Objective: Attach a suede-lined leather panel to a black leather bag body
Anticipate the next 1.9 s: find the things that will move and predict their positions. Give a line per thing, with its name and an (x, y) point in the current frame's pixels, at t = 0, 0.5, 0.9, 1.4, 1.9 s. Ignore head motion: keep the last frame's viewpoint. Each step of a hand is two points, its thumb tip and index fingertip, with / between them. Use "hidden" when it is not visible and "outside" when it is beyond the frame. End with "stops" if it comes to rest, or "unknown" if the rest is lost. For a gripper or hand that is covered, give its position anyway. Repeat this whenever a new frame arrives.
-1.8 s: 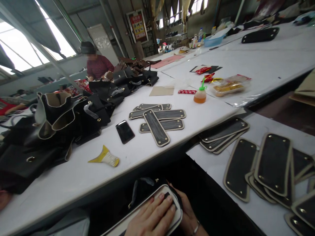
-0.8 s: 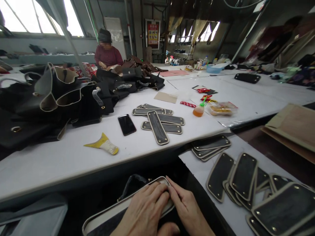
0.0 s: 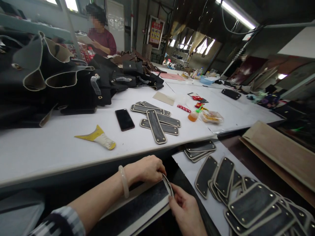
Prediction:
black leather panel with cream border: (139, 210) (142, 208) (129, 208) (136, 202) (138, 203)
left hand: (159, 176)/(166, 179) (160, 177)/(167, 179) (163, 213)/(166, 205) (162, 231)/(164, 202) (156, 214)/(163, 203)
right hand: (166, 193)/(164, 186) (167, 190)/(165, 186) (171, 179)/(159, 175) (170, 179)/(158, 174) (163, 180)/(158, 174)

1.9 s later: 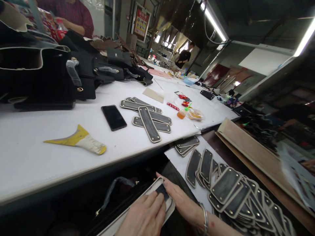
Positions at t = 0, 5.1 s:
black leather panel with cream border: (140, 211) (142, 218)
black leather bag body with handle: (123, 202) (115, 211)
left hand: (161, 219)/(166, 205) (154, 187)/(158, 183)
right hand: (165, 181)/(156, 174) (145, 165)/(142, 163)

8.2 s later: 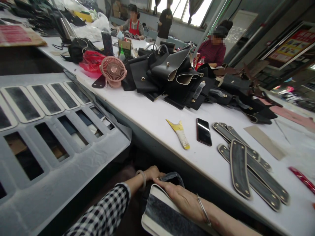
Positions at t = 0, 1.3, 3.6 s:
black leather panel with cream border: (175, 220) (185, 227) (176, 222)
black leather bag body with handle: (165, 185) (180, 191) (170, 187)
left hand: (168, 174)/(163, 178) (166, 198)/(169, 193) unknown
right hand: (165, 186)/(154, 180) (184, 197)/(170, 188) (164, 189)/(153, 176)

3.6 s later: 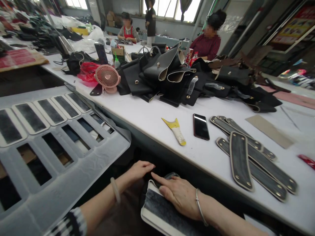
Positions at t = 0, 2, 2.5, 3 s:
black leather panel with cream border: (172, 215) (183, 217) (185, 213) (174, 208)
black leather bag body with handle: (167, 182) (191, 201) (195, 197) (181, 188)

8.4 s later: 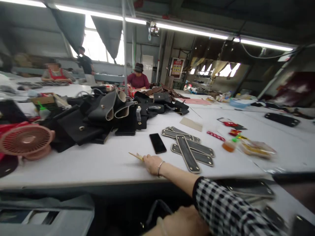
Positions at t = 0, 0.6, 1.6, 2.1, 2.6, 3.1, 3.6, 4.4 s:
black leather bag body with handle: (160, 216) (174, 218) (175, 214) (177, 215) (178, 215) (178, 217) (178, 217) (171, 210)
yellow forked tool with taped handle: (140, 158) hidden hidden outside outside outside outside outside
left hand: outside outside/(229, 235) outside outside outside/(225, 235) outside/(224, 232) (209, 233)/(224, 229) (211, 223)/(223, 208)

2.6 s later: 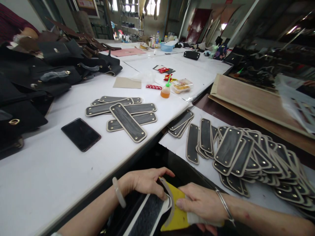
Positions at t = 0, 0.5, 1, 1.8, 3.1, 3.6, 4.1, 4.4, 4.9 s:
black leather panel with cream border: (147, 215) (147, 216) (148, 214) (138, 224) (147, 221) outside (141, 234) (142, 232) (142, 232)
black leather bag body with handle: (129, 213) (130, 213) (132, 210) (118, 221) (120, 235) outside (124, 235) (126, 230) (125, 232)
yellow forked tool with taped handle: (182, 210) (179, 211) (174, 212) (161, 208) (175, 191) (182, 185) (164, 171) (160, 171) (161, 173)
left hand: (166, 204)/(174, 178) (164, 202)/(173, 175) (161, 202)/(173, 173) (161, 193)/(169, 159) (150, 188)/(160, 186) (151, 191)/(155, 186) (149, 190)/(139, 164) (148, 190)/(143, 165) (150, 189)/(148, 172)
right hand: (178, 203)/(180, 211) (177, 206)/(179, 216) (167, 205)/(174, 221) (158, 198)/(160, 220) (166, 192)/(160, 183) (177, 189)/(182, 211) (152, 163)/(163, 164) (144, 170)/(155, 163) (142, 171)/(154, 166)

